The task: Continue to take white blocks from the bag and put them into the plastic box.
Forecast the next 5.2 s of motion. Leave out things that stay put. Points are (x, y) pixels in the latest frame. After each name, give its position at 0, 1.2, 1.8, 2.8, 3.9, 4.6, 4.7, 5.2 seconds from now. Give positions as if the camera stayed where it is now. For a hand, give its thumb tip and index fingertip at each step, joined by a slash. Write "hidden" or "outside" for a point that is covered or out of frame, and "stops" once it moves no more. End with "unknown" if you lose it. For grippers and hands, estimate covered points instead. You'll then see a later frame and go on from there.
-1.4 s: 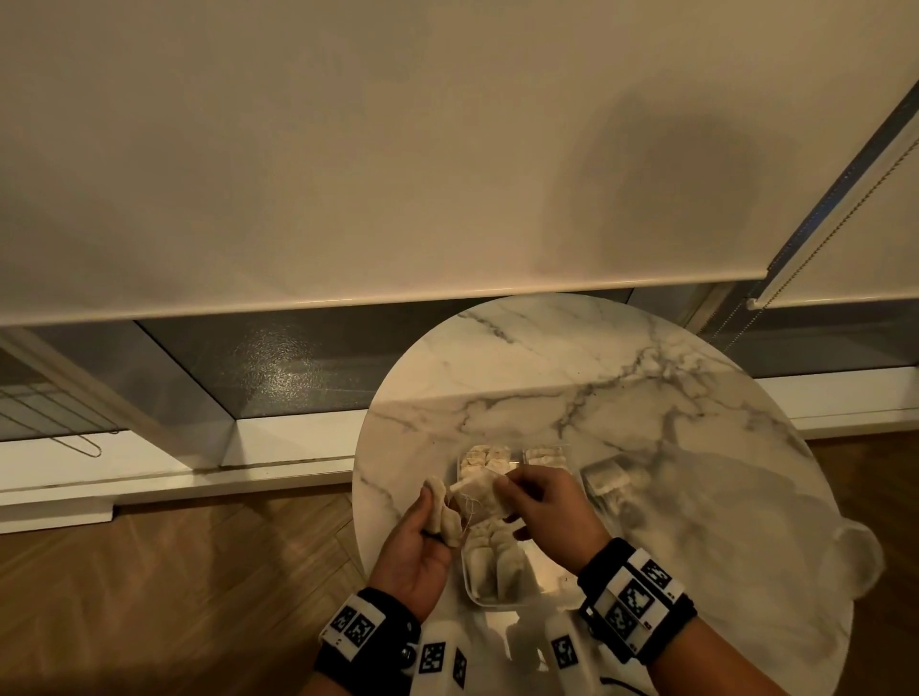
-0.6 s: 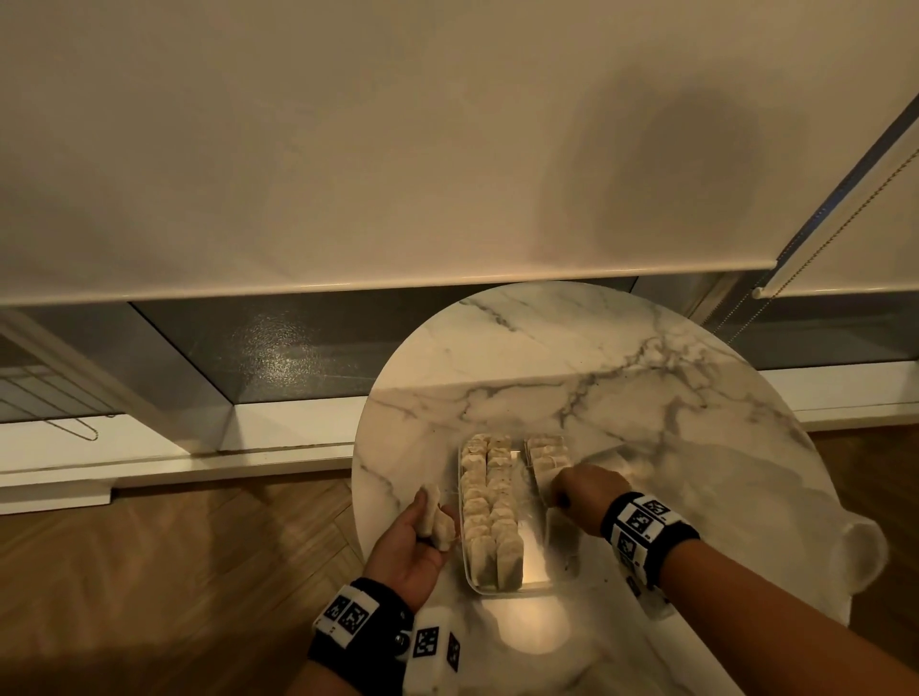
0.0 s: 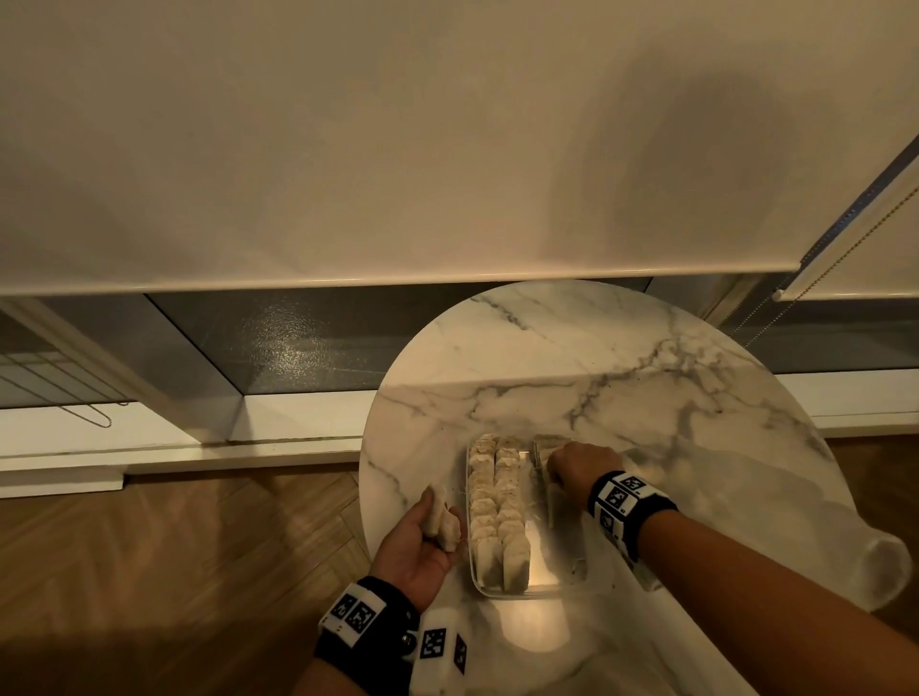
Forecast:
white block: (449, 530) (461, 530) (497, 512) hidden hidden hidden hidden hidden
white block: (434, 512) (445, 509) (473, 493) (457, 517) (457, 513) (469, 503) (480, 498) (505, 498)
left hand: (437, 490)/(449, 502) (448, 485)/(451, 508) (468, 476)/(491, 474) (463, 501)/(472, 501) (460, 496)/(470, 499) (469, 486)/(475, 489) (474, 484)/(481, 484) (478, 495)/(485, 495)
right hand: (567, 472)/(562, 480) (540, 514)/(545, 508) (506, 507)/(513, 515) (545, 462)/(536, 464) (544, 439)/(544, 439) (520, 429)/(530, 433) (497, 447)/(505, 456) (513, 480)/(520, 481)

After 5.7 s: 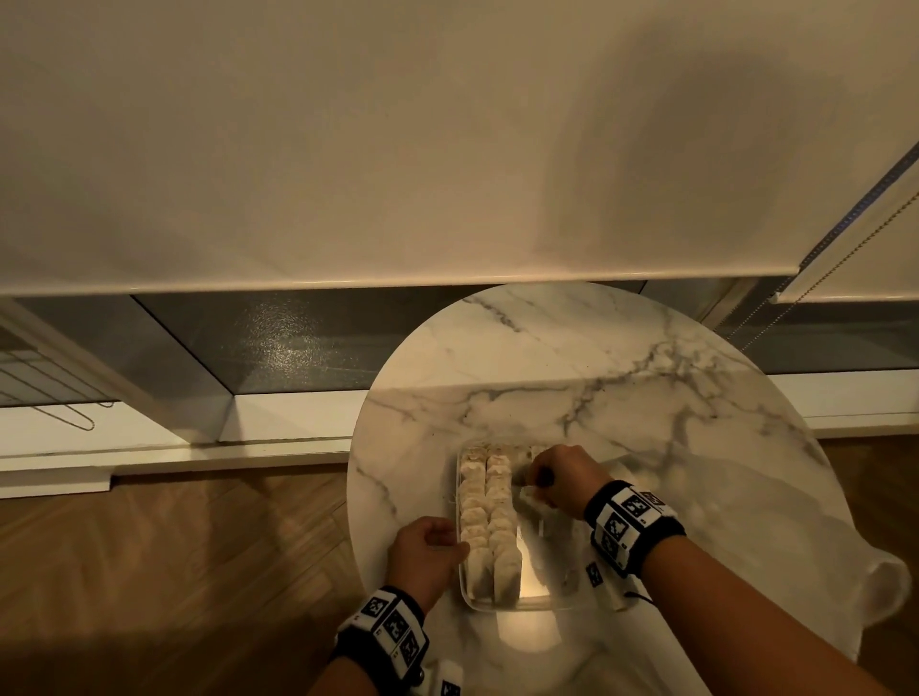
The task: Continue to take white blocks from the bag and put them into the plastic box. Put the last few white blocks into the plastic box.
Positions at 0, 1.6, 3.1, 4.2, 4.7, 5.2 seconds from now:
translucent plastic bag: (761, 538) (761, 538) outside (918, 601) (865, 567) (865, 590)
left hand: (469, 549)/(457, 529) (634, 532)/(633, 530) (898, 552)/(898, 576) (813, 531)/(844, 552) (776, 485)/(802, 492) (772, 482)/(766, 464)
right hand: (537, 487)/(531, 482) (757, 571)/(730, 558) unknown

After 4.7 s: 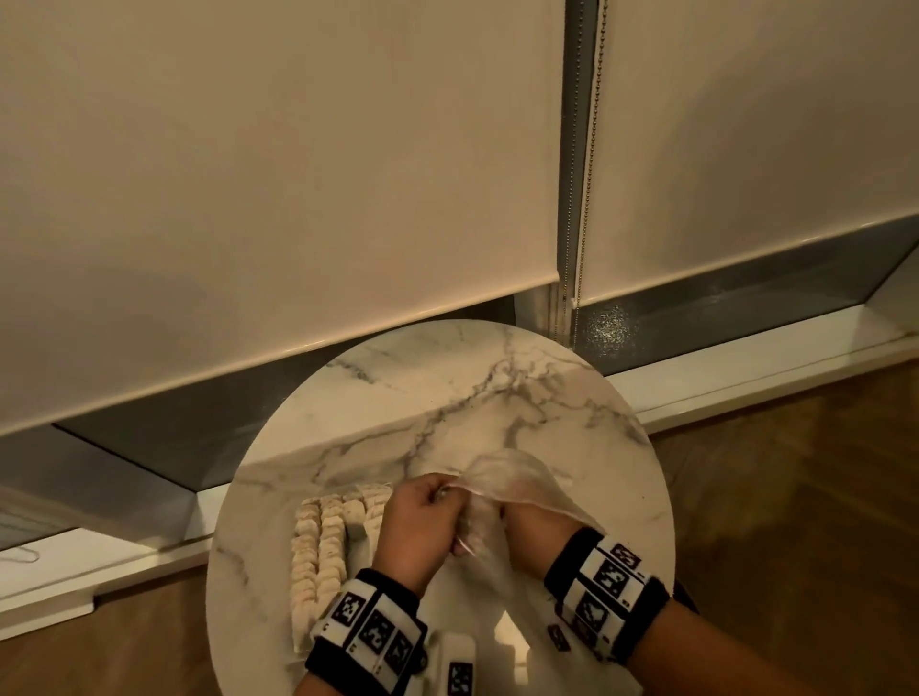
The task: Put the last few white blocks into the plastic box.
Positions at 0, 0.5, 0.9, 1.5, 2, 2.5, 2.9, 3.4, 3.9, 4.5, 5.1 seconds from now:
translucent plastic bag: (510, 552) (519, 571) (511, 552) stops
bunch of white blocks: hidden (522, 480) (418, 460) (297, 565) (285, 586) (282, 586) (256, 603) (235, 604) (266, 585) (246, 598) (222, 609)
white block: hidden hidden hidden hidden hidden (304, 516) (318, 507) (292, 496) (290, 536) (272, 556) (341, 557)
left hand: (457, 493)/(476, 494) (476, 488)/(478, 471) (365, 468)/(411, 464) (298, 511)/(333, 495) (283, 530)/(327, 524) (278, 541)/(306, 533) (252, 567)/(275, 554) (246, 558)/(263, 555) (280, 540)/(289, 550) (268, 550)/(276, 560) (240, 564)/(243, 576)
right hand: (504, 520)/(488, 509) (487, 439)/(482, 429) (377, 406)/(371, 393) (269, 538)/(254, 530) (261, 567)/(260, 554) (280, 516)/(264, 503) (318, 507)/(325, 489) (292, 506)/(306, 491) (272, 547)/(291, 538) (272, 539)/(275, 541) (345, 545)/(340, 549)

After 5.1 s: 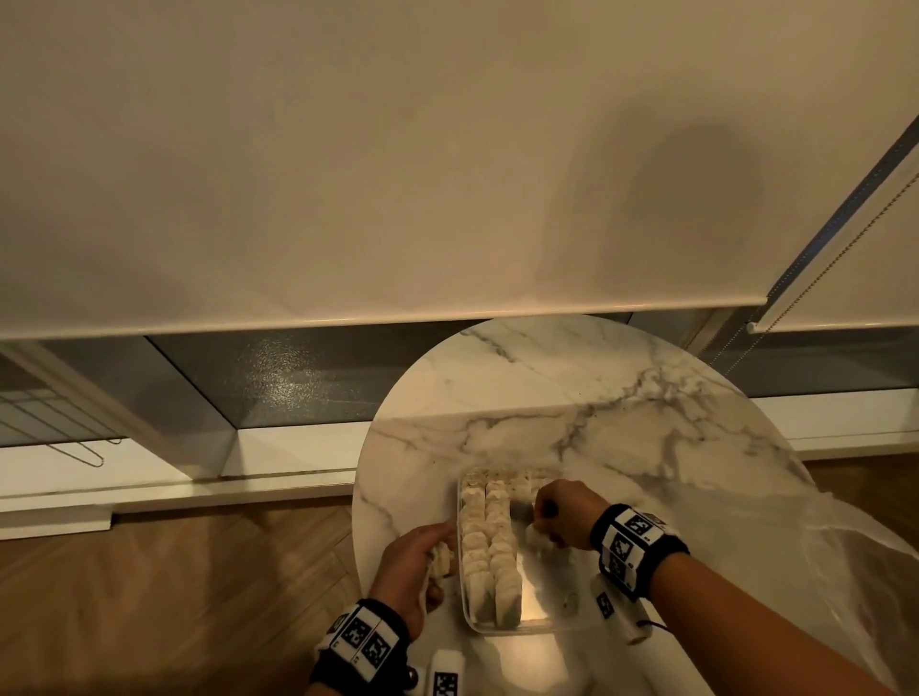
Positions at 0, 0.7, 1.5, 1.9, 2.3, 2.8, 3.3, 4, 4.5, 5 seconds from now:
bunch of white blocks: (438, 565) (416, 565) (413, 552) (418, 554) (435, 539) (478, 535) (470, 549) (473, 566) (480, 574) (490, 573)
white block: (538, 535) (522, 504) hidden hidden hidden hidden hidden hidden hidden hidden
white block: hidden hidden hidden hidden hidden (493, 513) (503, 502) (504, 524) (517, 518) (519, 520)
left hand: (454, 522)/(457, 536) (432, 525)/(431, 541) (416, 510)/(433, 514) (421, 512)/(440, 514) (429, 500)/(461, 507) (475, 492)/(503, 497) (471, 495)/(509, 499) (492, 505)/(504, 510) (507, 516)/(515, 521) (509, 514)/(512, 508)
right hand: (540, 523)/(540, 526) (525, 490)/(518, 492) (541, 501)/(528, 499) (529, 516)/(519, 510) (511, 505)/(505, 503) (492, 542)/(488, 527) (517, 511)/(526, 517) (511, 518)/(510, 493) (525, 532)/(522, 495) (539, 528)/(542, 510)

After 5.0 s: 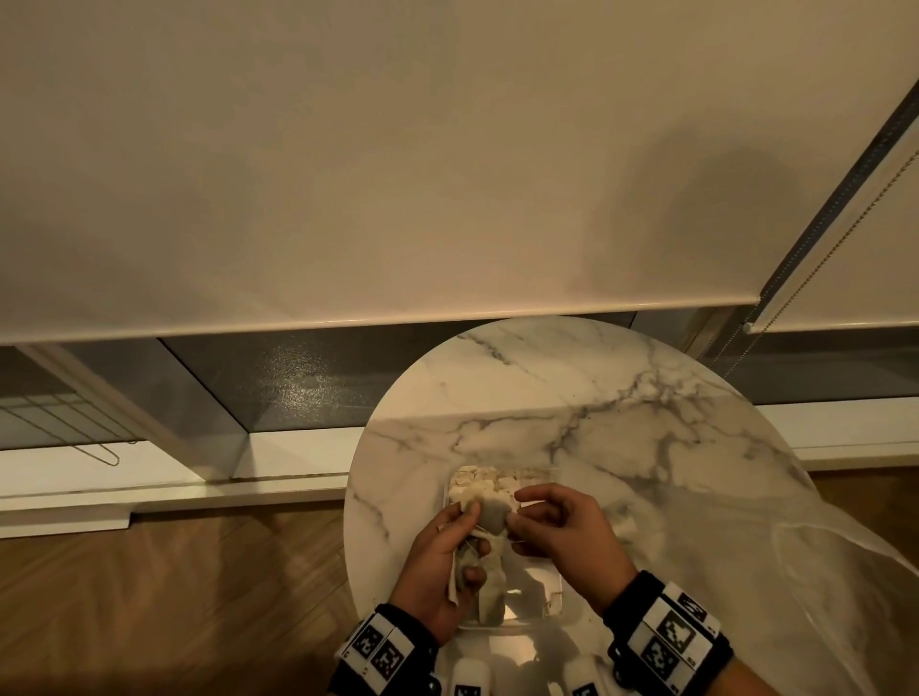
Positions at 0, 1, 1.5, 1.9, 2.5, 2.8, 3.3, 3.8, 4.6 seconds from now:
bunch of white blocks: (462, 565) (427, 569) (449, 566) (432, 550) (412, 544) (401, 550) (406, 558) (437, 560) (393, 555)
white block: (492, 514) (528, 511) (492, 522) (497, 503) (516, 538) (509, 525) hidden hidden hidden
white block: hidden hidden hidden (458, 506) (433, 497) (421, 501) (425, 506) (459, 505) (511, 528)
left hand: (482, 508)/(488, 503) (430, 520)/(440, 528) (471, 506)/(487, 514) (447, 496)/(459, 505) (416, 494)/(431, 503) (404, 499)/(418, 507) (406, 505)/(421, 513) (446, 503)/(467, 509) (397, 503)/(411, 507)
right hand: (510, 521)/(515, 504) (548, 513)/(536, 503) (510, 515)/(501, 510) (518, 499)/(511, 492) (523, 536)/(515, 537) (510, 509)/(499, 510) (509, 490)/(499, 481) (477, 493)/(474, 505) (530, 517)/(523, 516)

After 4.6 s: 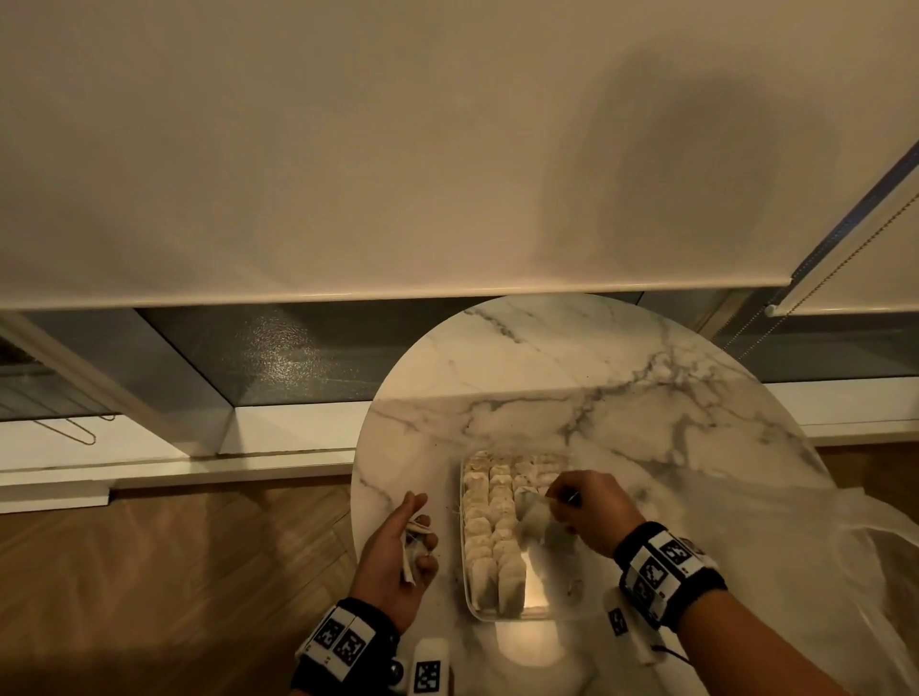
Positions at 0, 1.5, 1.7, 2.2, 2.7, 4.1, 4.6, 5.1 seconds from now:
bunch of white blocks: (414, 548) (420, 556) (425, 555) (450, 555) (485, 563) (440, 568) stops
white block: hidden hidden hidden (462, 521) (499, 523) (541, 560) (527, 520) (529, 521)
left hand: (417, 494)/(430, 497) (421, 502)/(434, 506) (427, 500)/(442, 506) (445, 493)/(483, 497) (491, 499)/(528, 504) (437, 515)/(466, 520) (428, 512)/(456, 518) (431, 518)/(458, 523)
right hand: (555, 506)/(547, 505) (537, 521)/(530, 521) (532, 539)/(521, 536) (503, 505)/(499, 494) (505, 509)/(520, 522) (542, 543)/(536, 541) (537, 508)/(533, 517) (538, 528)/(538, 530)

